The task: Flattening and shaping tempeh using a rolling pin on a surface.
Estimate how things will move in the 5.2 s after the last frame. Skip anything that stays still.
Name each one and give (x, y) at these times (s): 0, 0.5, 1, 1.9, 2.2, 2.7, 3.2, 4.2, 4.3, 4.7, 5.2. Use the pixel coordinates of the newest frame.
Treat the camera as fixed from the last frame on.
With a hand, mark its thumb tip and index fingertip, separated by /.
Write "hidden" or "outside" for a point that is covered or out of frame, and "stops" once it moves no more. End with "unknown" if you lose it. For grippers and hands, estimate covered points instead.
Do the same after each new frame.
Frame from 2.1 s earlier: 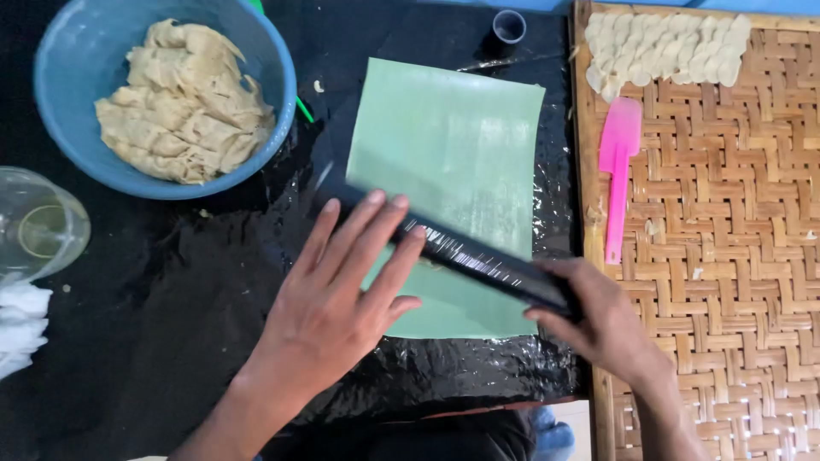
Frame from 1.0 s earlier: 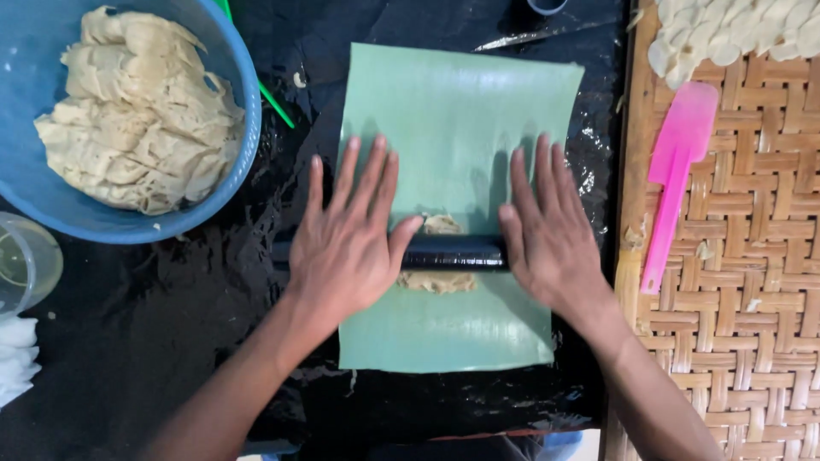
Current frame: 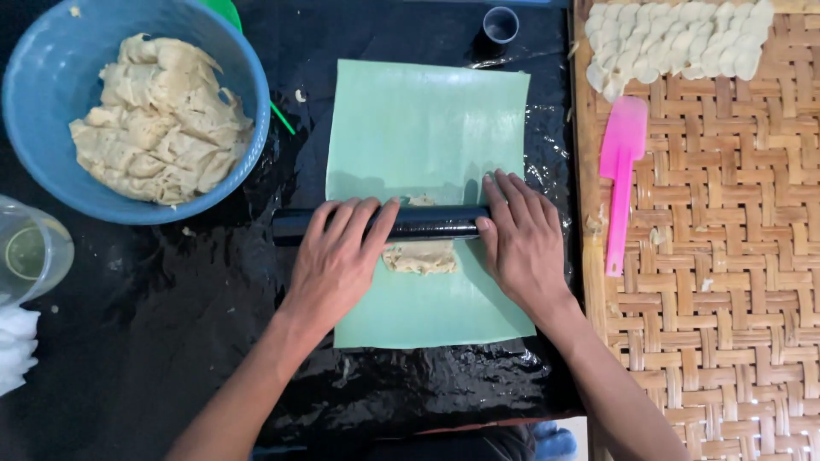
black rolling pin: (410, 223) (409, 200) (408, 238) (417, 159) (416, 173) (413, 209) (409, 177) (411, 244) (407, 231) (406, 212) (407, 199)
flattened piece of tempeh dough: (420, 241) (420, 217) (421, 221) (419, 221) (416, 213) (417, 206) (414, 191) (419, 224) (416, 232) stops
left hand: (385, 243)/(391, 200) (410, 203)/(385, 137) (363, 250)/(388, 214) (408, 125)/(386, 76) (399, 200)/(386, 148) (392, 229)/(396, 186) (409, 147)/(386, 94) (397, 269)/(392, 223) (394, 257)/(389, 211) (394, 234)/(394, 186) (404, 192)/(380, 133)
right hand: (482, 216)/(491, 178) (485, 168)/(490, 123) (483, 245)/(489, 207) (485, 111)/(497, 72) (474, 132)/(480, 91) (480, 184)/(483, 147) (470, 130)/(474, 86) (476, 228)/(480, 198) (473, 221)/(476, 194) (470, 200)/(470, 169) (472, 168)/(486, 120)

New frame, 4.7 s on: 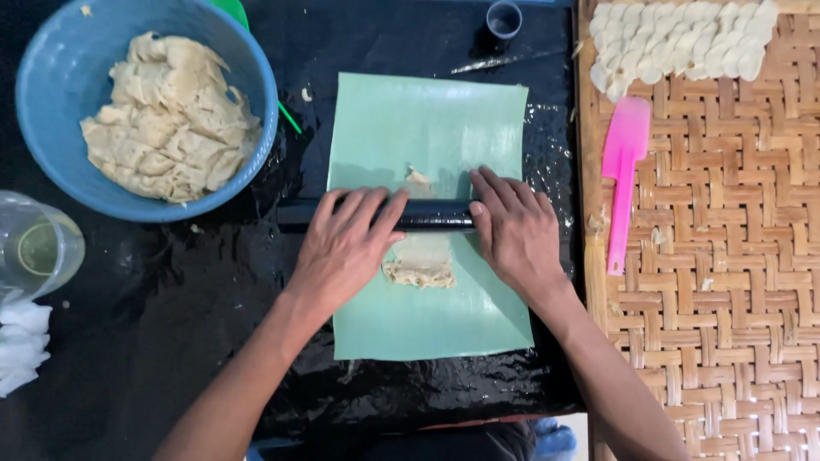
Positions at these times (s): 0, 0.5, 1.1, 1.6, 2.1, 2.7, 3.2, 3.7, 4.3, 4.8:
black rolling pin: (413, 215) (414, 202) (415, 214) (415, 246) (419, 196) (417, 211) (413, 254) (422, 201) (412, 264) (415, 273)
light green sheet: (429, 215) (429, 215) (429, 215) (429, 215) (429, 215) (429, 215) (429, 215) (429, 215) (429, 215) (428, 273)
flattened piece of tempeh dough: (419, 236) (418, 232) (423, 233) (427, 225) (424, 230) (422, 233) (427, 228) (424, 235) (422, 234) (423, 294)
left hand: (401, 236)/(401, 189) (412, 195)/(388, 137) (411, 217)/(394, 163) (411, 276)/(393, 219) (420, 164)/(393, 112) (420, 187)/(393, 135) (409, 266)/(387, 210) (409, 166)/(383, 118) (388, 279)/(382, 228) (388, 297)/(390, 258)
right hand: (476, 203)/(476, 172) (478, 171)/(492, 124) (478, 207)/(493, 155) (474, 268)/(493, 214) (479, 164)/(495, 116) (477, 186)/(494, 139) (468, 271)/(489, 217) (482, 156)/(502, 116) (468, 305)/(486, 244) (475, 422)/(468, 393)

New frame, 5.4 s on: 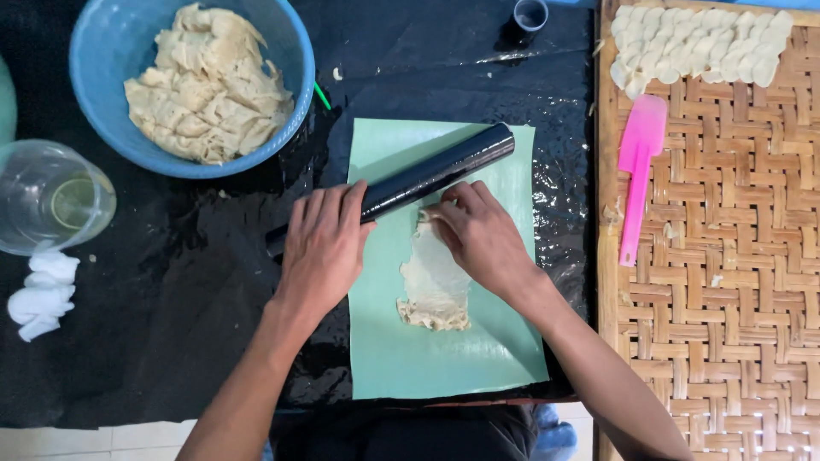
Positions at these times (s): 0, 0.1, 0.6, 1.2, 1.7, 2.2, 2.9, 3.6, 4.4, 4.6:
black rolling pin: (392, 191) (390, 190) (431, 217) (434, 250) (434, 231) (436, 233) (436, 226) (437, 211) (444, 180) (439, 174)
light green sheet: (443, 256) (443, 256) (443, 256) (443, 256) (443, 256) (443, 256) (443, 256) (443, 256) (436, 192) (435, 188)
flattened piece of tempeh dough: (434, 271) (433, 275) (436, 280) (440, 286) (437, 285) (428, 268) (432, 264) (428, 261) (427, 207) (427, 207)
left hand: (371, 227)/(361, 181) (367, 226)/(357, 182) (397, 242)/(402, 201) (380, 289)/(421, 243) (386, 236)/(405, 200) (393, 249)/(406, 212) (424, 223)/(399, 168) (433, 176)/(408, 124) (415, 205)/(411, 163) (420, 197)/(407, 155)
right hand: (433, 227)/(428, 211) (436, 236)/(437, 223) (480, 254)/(471, 235) (483, 264)/(512, 210) (479, 254)/(502, 207) (483, 254)/(500, 205) (486, 214)/(500, 166) (488, 175)/(504, 131) (495, 74)/(499, 60) (479, 95)/(491, 59)

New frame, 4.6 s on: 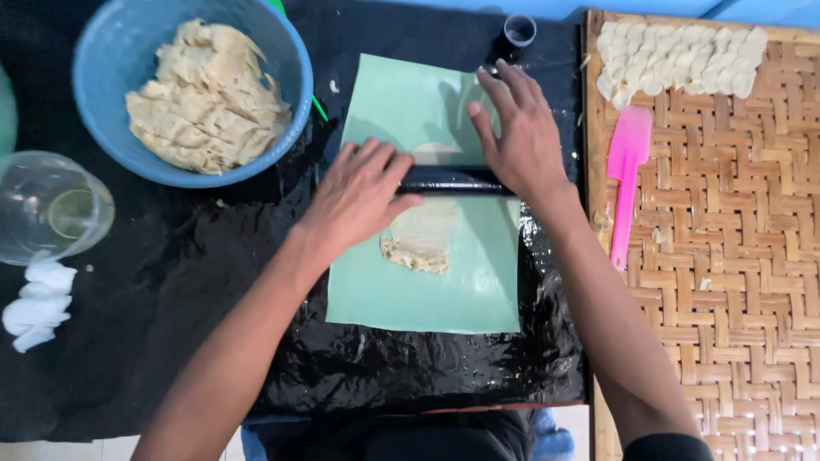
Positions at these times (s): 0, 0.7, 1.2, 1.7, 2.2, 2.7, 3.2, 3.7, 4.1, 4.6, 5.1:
black rolling pin: (436, 181) (440, 233) (440, 221) (446, 198) (440, 197) (444, 241) (443, 226) (433, 219) (430, 211) (434, 213) (433, 170)
light green sheet: (430, 197) (430, 197) (430, 197) (432, 170) (432, 163) (432, 163) (431, 154) (426, 127) stops
flattened piece of tempeh dough: (423, 213) (427, 205) (428, 203) (424, 180) (427, 175) (426, 189) (427, 169) (427, 169) (428, 161) (429, 161) (425, 168)
left hand: (417, 203)/(403, 163) (409, 276)/(393, 216) (407, 240)/(393, 184) (366, 198)/(396, 169) (406, 139)/(377, 98) (397, 255)/(380, 204) (374, 230)/(389, 197) (358, 234)/(383, 197) (398, 218)/(379, 166) (401, 218)/(377, 160) (406, 118)/(387, 67)
right hand: (473, 104)/(484, 70) (474, 243)/(506, 197) (474, 223)/(503, 175) (446, 316)/(442, 287) (490, 134)/(510, 101) (487, 252)/(517, 208) (452, 293)/(439, 274) (472, 219)/(485, 181) (472, 198)/(492, 156) (480, 196)/(500, 150) (484, 113)/(510, 75)

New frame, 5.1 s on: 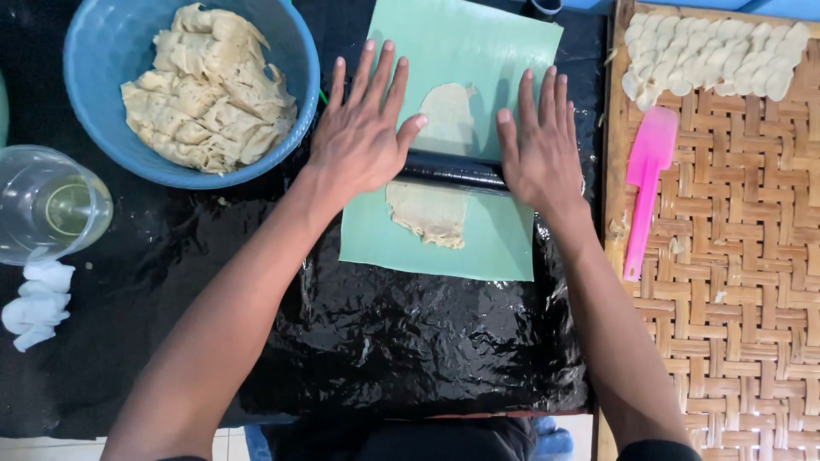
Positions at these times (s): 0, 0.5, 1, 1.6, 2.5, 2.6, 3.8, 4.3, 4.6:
black rolling pin: (446, 170) (451, 210) (446, 231) (441, 243) (441, 221) (442, 218) (442, 215) (442, 177) (442, 188)
flattened piece of tempeh dough: (437, 166) (441, 165) (439, 168) (431, 180) (428, 149) stops
left hand: (420, 115)/(400, 58) (429, 170)/(405, 107) (405, 209)/(383, 154) (385, 252)/(387, 214) (392, 249)/(387, 199) (398, 241)/(385, 187) (408, 225)/(382, 168) (410, 132)/(383, 77) (410, 170)/(383, 118)
right hand: (504, 112)/(532, 70) (520, 159)/(550, 116) (513, 211)/(545, 167) (471, 295)/(519, 222) (490, 217)/(523, 165) (491, 210)/(523, 159) (495, 208)/(529, 161) (506, 132)/(532, 94) (499, 167)/(527, 123)

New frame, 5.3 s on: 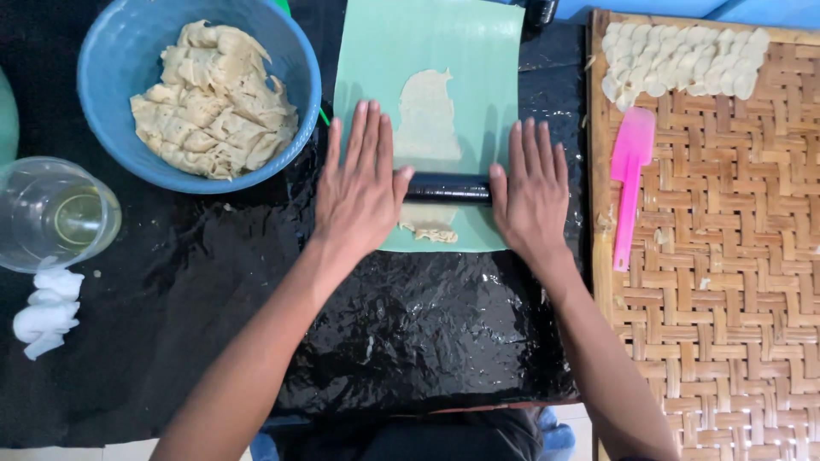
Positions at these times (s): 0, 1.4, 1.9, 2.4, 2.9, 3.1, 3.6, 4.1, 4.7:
black rolling pin: (442, 187) (452, 195) (445, 213) (446, 243) (445, 275) (446, 291) (461, 273) (461, 167) (386, 156)
left hand: (408, 166)/(381, 116) (412, 226)/(393, 184) (398, 169)/(366, 122) (402, 258)/(377, 201) (391, 312)/(384, 262) (397, 316)/(383, 282) (396, 309)/(379, 265) (384, 287)/(366, 256) (353, 285)/(346, 264)
right hand: (496, 163)/(517, 126) (503, 221)/(520, 175) (493, 165)/(513, 126) (497, 251)/(521, 207) (501, 306)/(516, 267) (501, 314)/(515, 285) (509, 288)/(548, 253) (428, 276)/(438, 250) (454, 252)/(457, 248)

